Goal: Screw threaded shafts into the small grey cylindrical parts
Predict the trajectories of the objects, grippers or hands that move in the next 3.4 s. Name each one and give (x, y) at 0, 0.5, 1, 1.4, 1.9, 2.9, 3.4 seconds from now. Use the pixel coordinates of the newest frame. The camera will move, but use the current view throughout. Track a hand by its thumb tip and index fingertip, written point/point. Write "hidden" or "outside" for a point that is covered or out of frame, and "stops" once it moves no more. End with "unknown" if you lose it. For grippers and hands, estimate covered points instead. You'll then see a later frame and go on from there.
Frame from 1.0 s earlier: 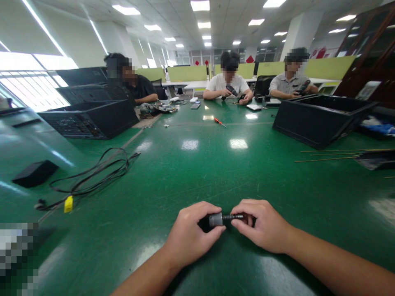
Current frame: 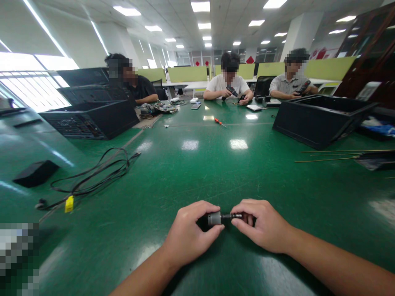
grey cylindrical part with black stem: (214, 219) (213, 218) (213, 218) (213, 215) (211, 213) (210, 212) (208, 211)
left hand: (219, 226)/(221, 214) (219, 225)/(221, 213) (218, 225)/(220, 212) (217, 223)/(219, 210) (216, 220)/(218, 207) (214, 218)/(216, 207) (213, 217)/(215, 206)

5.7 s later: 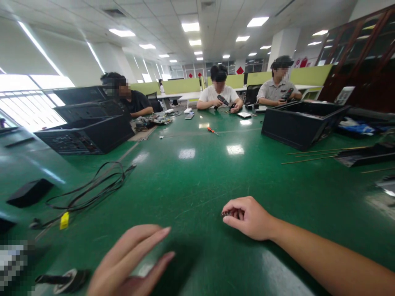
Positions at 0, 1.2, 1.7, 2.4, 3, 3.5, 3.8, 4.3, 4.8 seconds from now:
grey cylindrical part with black stem: (70, 281) (70, 281) (70, 281) (211, 210) (212, 215) (213, 217) stops
right hand: (225, 221)/(222, 219) (226, 235)/(216, 225) (226, 237)/(216, 226) (223, 224)/(219, 207) (224, 224)/(220, 215) (225, 222)/(221, 219) (225, 222)/(222, 221) (227, 224)/(224, 223) (225, 226)/(224, 223)

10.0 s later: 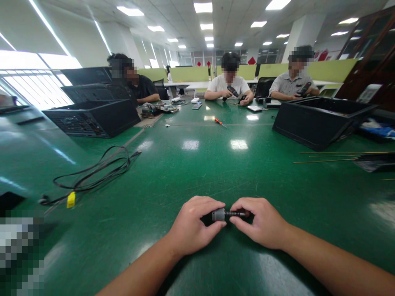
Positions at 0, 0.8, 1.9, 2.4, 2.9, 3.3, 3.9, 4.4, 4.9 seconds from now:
grey cylindrical part with black stem: (218, 215) (219, 214) (217, 213) (215, 211) (215, 210) stops
left hand: (223, 223)/(227, 209) (223, 223)/(227, 209) (223, 221)/(226, 207) (222, 219)/(224, 205) (221, 218)/(224, 204) stops
right hand: (234, 221)/(232, 218) (234, 219)/(232, 217) (234, 217)/(232, 216) (233, 214)/(232, 214) (233, 214)/(231, 213) (234, 213)/(231, 212) stops

